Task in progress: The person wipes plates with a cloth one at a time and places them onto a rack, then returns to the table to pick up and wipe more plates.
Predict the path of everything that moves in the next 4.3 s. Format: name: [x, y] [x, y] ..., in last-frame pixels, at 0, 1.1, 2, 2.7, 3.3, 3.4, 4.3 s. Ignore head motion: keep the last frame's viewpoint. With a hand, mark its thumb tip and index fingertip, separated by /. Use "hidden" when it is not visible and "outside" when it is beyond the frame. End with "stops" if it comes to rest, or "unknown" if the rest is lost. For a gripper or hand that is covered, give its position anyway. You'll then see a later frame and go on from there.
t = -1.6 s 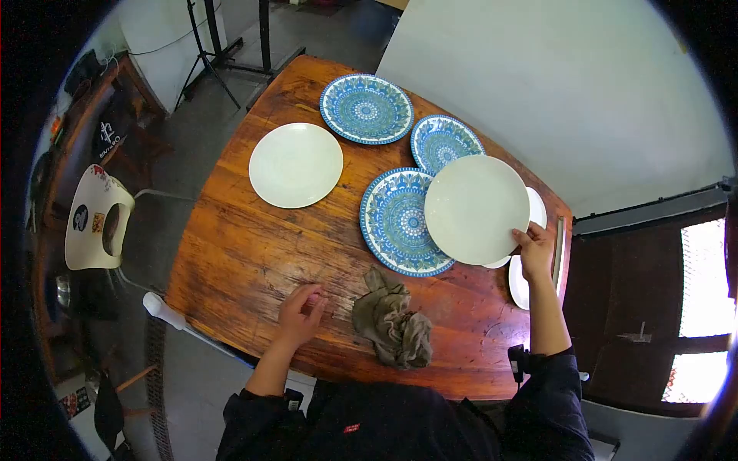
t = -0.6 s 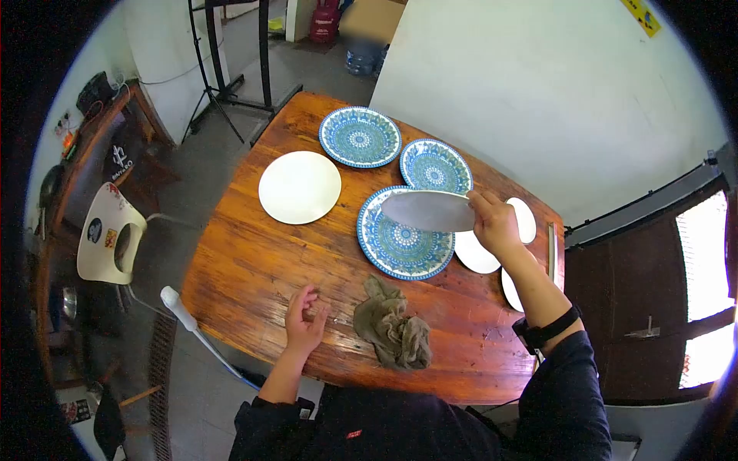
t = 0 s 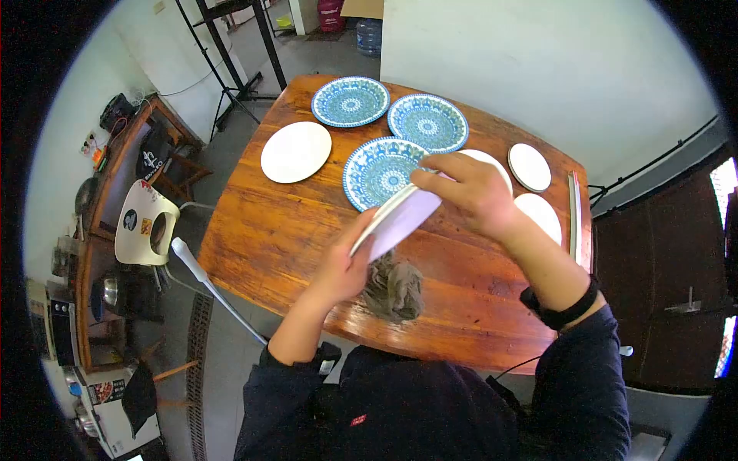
large white plate: [399, 219] [494, 261] [525, 304] [506, 283] [505, 273] [510, 273] [513, 297]
olive-brown cloth: [393, 288] [439, 288] [503, 245] [481, 312] [489, 301] [480, 287] [465, 276]
left hand: [371, 237]/[375, 211] [453, 302]/[454, 282] [498, 315]/[497, 303] [471, 292]/[469, 280] [463, 300]/[456, 276] [467, 302]/[460, 279] [474, 316]/[473, 298]
right hand: [440, 191]/[422, 176] [474, 311]/[477, 287] [533, 272]/[549, 250] [520, 325]/[506, 318] [531, 303]/[528, 289] [520, 311]/[517, 296] [510, 304]/[512, 285]

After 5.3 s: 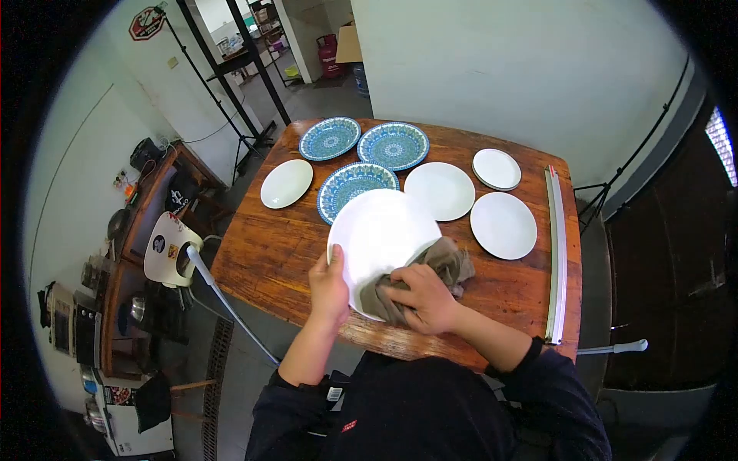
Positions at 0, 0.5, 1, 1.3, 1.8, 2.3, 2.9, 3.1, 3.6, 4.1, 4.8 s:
large white plate: [385, 254] [386, 257] [411, 259] [406, 259] [389, 254] [387, 233] [415, 257] [404, 254] [415, 267] [373, 272] outside
olive-brown cloth: [424, 277] [421, 287] [493, 226] [419, 238] [408, 263] [468, 226] [439, 259] [432, 257] [452, 235] [456, 300] hidden
left hand: [336, 244]/[351, 243] [340, 229]/[356, 244] [375, 267]/[384, 254] [386, 257]/[398, 256] [350, 246]/[371, 248] [325, 236]/[341, 224] [383, 255]/[394, 251] [370, 249]/[383, 244] [387, 280]/[396, 273] [356, 273]/[367, 271] outside
right hand: [408, 312]/[388, 291] [432, 286]/[421, 266] [496, 221]/[490, 203] [423, 261]/[423, 213] [393, 317]/[376, 302] [466, 240]/[468, 221] [417, 299]/[401, 269] [411, 303]/[387, 276] [445, 247]/[451, 212] [454, 295]/[447, 279] outside

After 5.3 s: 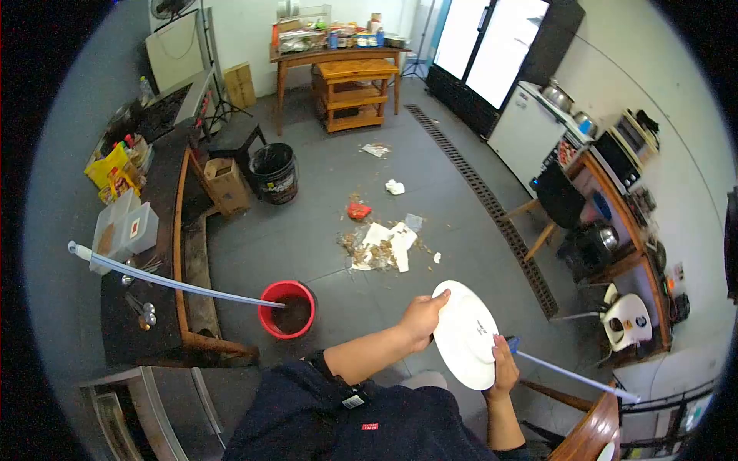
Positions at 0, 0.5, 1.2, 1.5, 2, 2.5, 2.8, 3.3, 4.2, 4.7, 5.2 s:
large white plate: [466, 334] [453, 236] [378, 123] [365, 96] [362, 62] [326, 5] outside [302, 3] stops
left hand: [449, 290]/[460, 301] [319, 203]/[318, 212] [240, 237]/[243, 246] [248, 147]/[247, 153] [258, 115]/[257, 120] [264, 66]/[262, 70] [268, 34]/[266, 35] [277, 23]/[274, 22] [273, 24]/[273, 23] [273, 24]/[272, 24] [283, 36]/[282, 37]
right hand: [487, 356]/[496, 346] [466, 251]/[468, 250] [384, 127]/[388, 127] [370, 95]/[375, 96] [366, 61]/[372, 62] [330, 5]/[331, 5] outside [304, 0]/[306, 1] [299, 1]/[303, 4] [298, 3]/[304, 5] [309, 17]/[311, 13]

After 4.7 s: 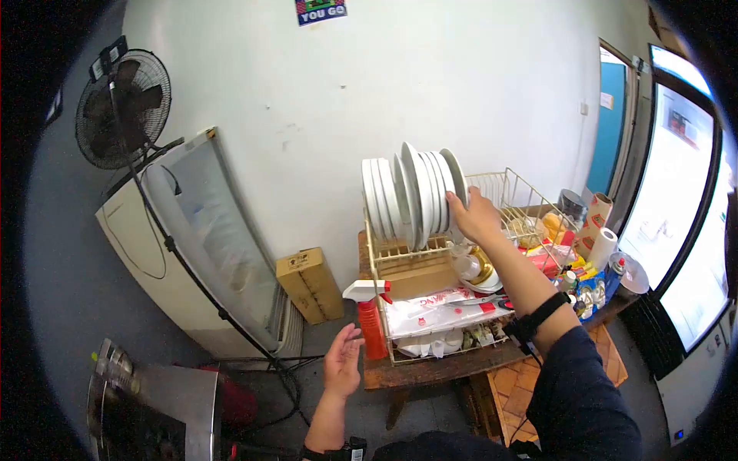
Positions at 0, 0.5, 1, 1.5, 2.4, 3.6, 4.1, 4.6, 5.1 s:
left hand: [356, 343]/[353, 325] [409, 391]/[402, 375] outside/[460, 455] outside unknown
right hand: [453, 195]/[474, 197] [519, 324]/[529, 302] unknown

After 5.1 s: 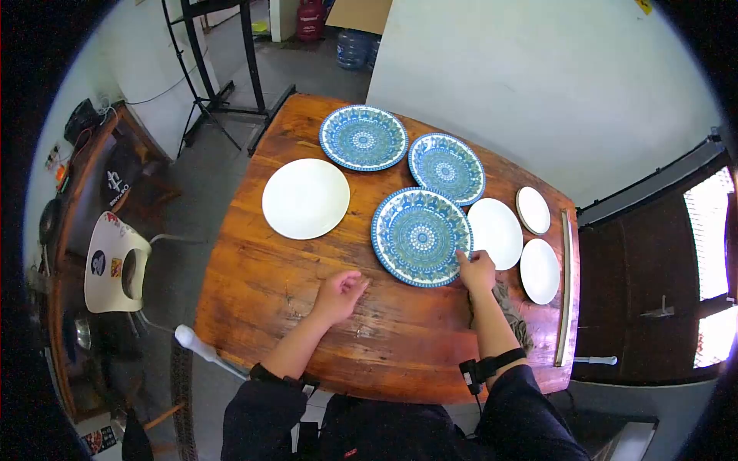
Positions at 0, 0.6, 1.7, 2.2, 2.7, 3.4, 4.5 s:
large white plate: [306, 198] [307, 198] [364, 207] [411, 197] [459, 198] [510, 308] [506, 401]
olive-brown cloth: [505, 317] [505, 317] [496, 311] [503, 322] [504, 319] [557, 353] [598, 383]
left hand: [366, 284]/[361, 276] [295, 233]/[297, 237] [335, 243]/[330, 235] [389, 233]/[380, 222] [436, 240]/[428, 229] [485, 358]/[476, 339] [488, 435]/[476, 411]
right hand: [460, 255]/[474, 260] [478, 277]/[483, 280] [510, 347]/[513, 341] [539, 363]/[541, 359] [533, 332]/[534, 326] [525, 352]/[516, 349] [600, 361]/[600, 352]

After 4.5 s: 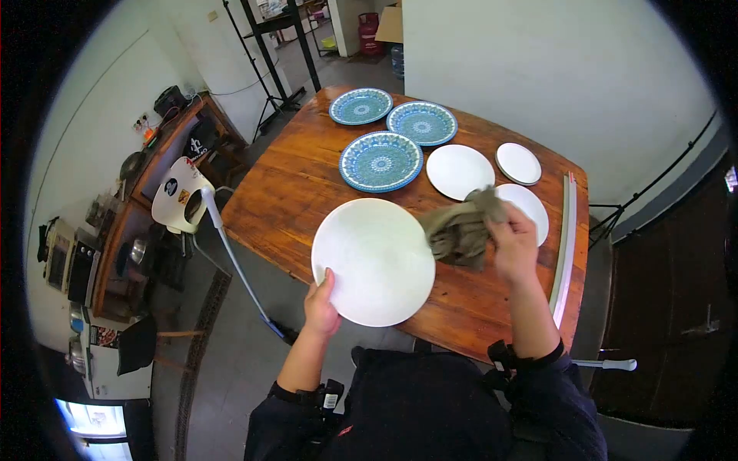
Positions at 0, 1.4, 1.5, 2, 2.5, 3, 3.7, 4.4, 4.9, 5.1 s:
large white plate: [374, 262] [431, 292] [432, 284] [440, 274] [431, 257] [455, 269] [420, 272] [452, 246] [451, 261] [445, 267]
olive-brown cloth: [464, 228] [460, 253] [457, 263] [463, 277] [480, 262] [472, 223] [454, 260] [501, 286] [506, 217] [473, 237]
left hand: [326, 270]/[339, 258] [402, 279]/[406, 258] [396, 275]/[403, 254] [384, 262]/[417, 257] [392, 257]/[401, 244] [418, 269]/[420, 257] [378, 250]/[393, 247] [396, 231]/[413, 229] [426, 234]/[440, 240] [401, 225]/[427, 235]
right hand: [486, 217]/[480, 201] [410, 277]/[405, 235] [406, 292]/[396, 253] [422, 326]/[403, 302] [461, 324]/[446, 303] [465, 249]/[458, 223] [450, 335]/[430, 304] [501, 231]/[496, 216] [451, 234]/[449, 212] [432, 252]/[427, 230]

